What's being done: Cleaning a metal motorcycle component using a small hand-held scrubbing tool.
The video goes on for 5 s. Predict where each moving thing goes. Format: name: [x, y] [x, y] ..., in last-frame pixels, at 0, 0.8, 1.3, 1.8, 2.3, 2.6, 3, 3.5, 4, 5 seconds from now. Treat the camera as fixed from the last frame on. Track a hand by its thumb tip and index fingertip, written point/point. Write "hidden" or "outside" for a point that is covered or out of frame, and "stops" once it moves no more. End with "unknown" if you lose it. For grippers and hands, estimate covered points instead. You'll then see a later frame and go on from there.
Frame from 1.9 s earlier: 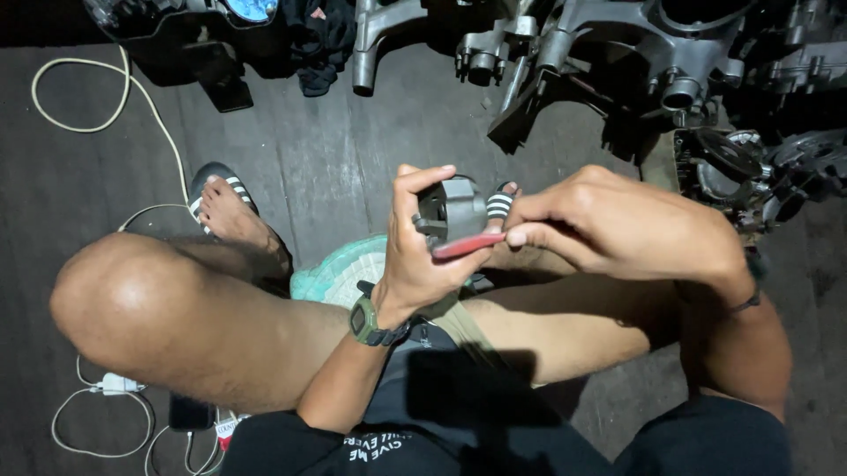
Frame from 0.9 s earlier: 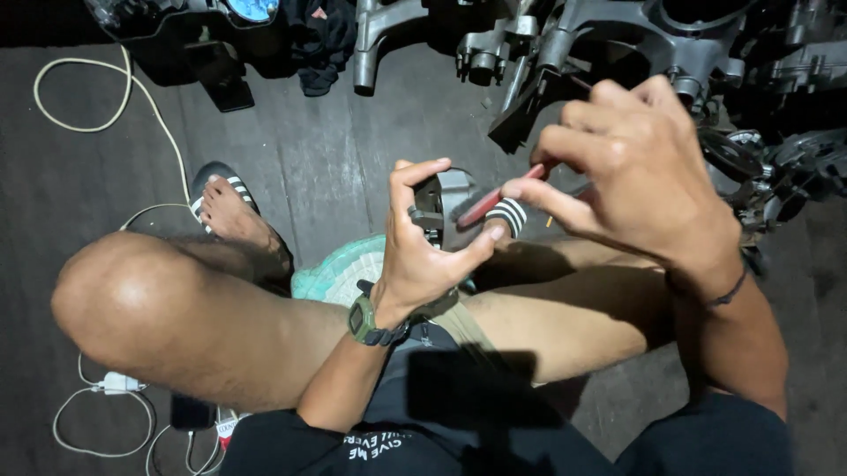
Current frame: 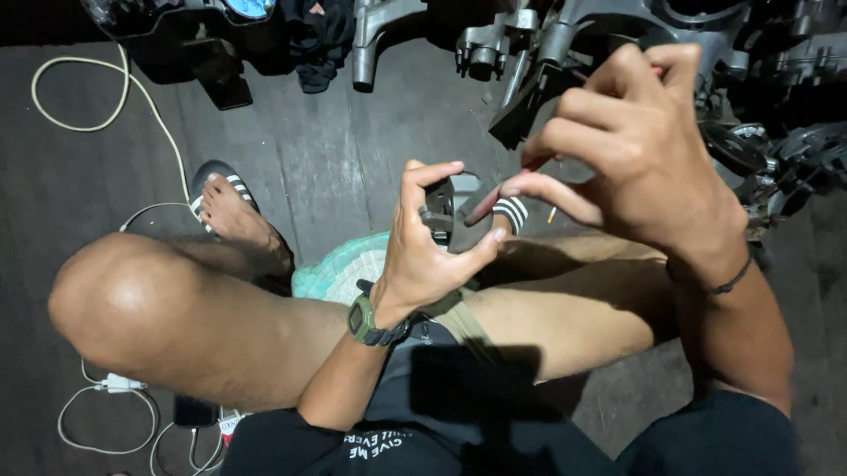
gray domed metal motorcycle part: [450, 209] [448, 206] [447, 206] [443, 205] [444, 206] [437, 206] [437, 209] [433, 204] stops
small red scrubbing brush: [490, 202] [494, 202] [493, 201] [491, 200] [491, 204] [487, 207] [475, 235] [461, 217] [463, 198] [440, 230]
left hand: [499, 229]/[457, 167] [488, 225]/[446, 163] [487, 229]/[442, 160] [486, 227]/[435, 156] [485, 230]/[437, 158] [475, 239]/[433, 159] [401, 222]/[433, 160] [416, 253]/[428, 156] [487, 251]/[422, 157] [482, 238]/[418, 158]
right hand: [495, 189]/[542, 156] [504, 192]/[556, 161] [507, 191]/[556, 156] [505, 189]/[547, 156] [506, 193]/[541, 163] [499, 193]/[533, 165] [490, 229]/[520, 189] [474, 201]/[521, 171] [476, 182]/[526, 156] [459, 210]/[501, 198]

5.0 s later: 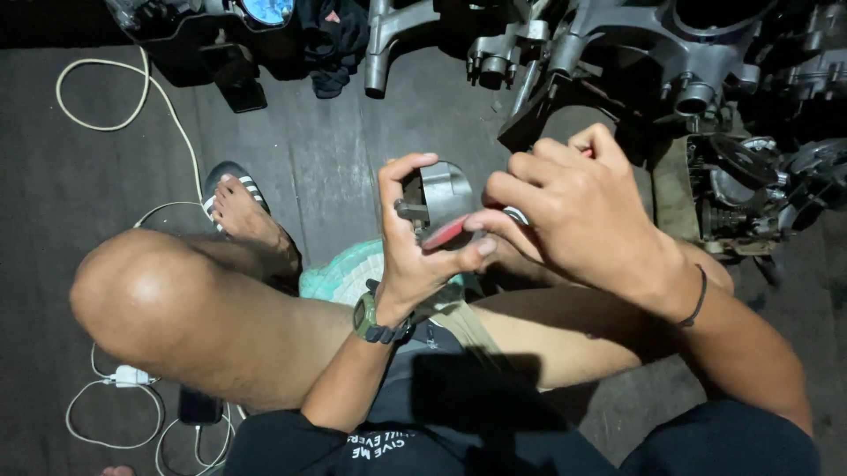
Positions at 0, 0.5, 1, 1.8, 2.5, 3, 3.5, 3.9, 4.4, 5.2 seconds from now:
gray domed metal motorcycle part: [441, 202] [452, 208] [456, 211] [466, 216] [470, 218] [473, 221] [468, 222] [472, 224] [466, 224] [462, 218]
small red scrubbing brush: [450, 231] [483, 194] [468, 199] [470, 216] [483, 211] [470, 220] [479, 221] [477, 217] [473, 220] [481, 210]
left hand: [492, 240]/[430, 161] [504, 233]/[449, 167] [493, 224]/[451, 167] [505, 234]/[469, 177] [509, 239]/[469, 177] [513, 245]/[480, 181] [507, 245]/[467, 183] [511, 242]/[474, 183] [504, 243]/[468, 182] [502, 239]/[459, 175]
right hand: [470, 212]/[511, 201] [505, 183]/[541, 168] [492, 201]/[529, 198] [495, 213]/[537, 217] [512, 211]/[543, 211] [498, 222]/[535, 224] [508, 219]/[544, 223] [507, 219]/[540, 225] [501, 221]/[537, 223] [505, 213]/[534, 214]

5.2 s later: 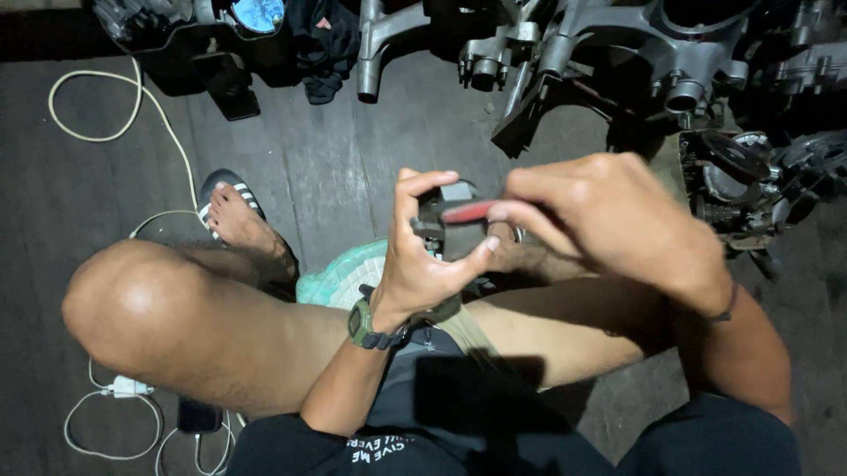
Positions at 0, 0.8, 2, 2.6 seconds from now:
small red scrubbing brush: [472, 212] [451, 203] [479, 195] [492, 192]
right hand: [497, 214]/[526, 215] [477, 210]/[478, 182] [513, 202]/[524, 193] [518, 199]/[515, 183]

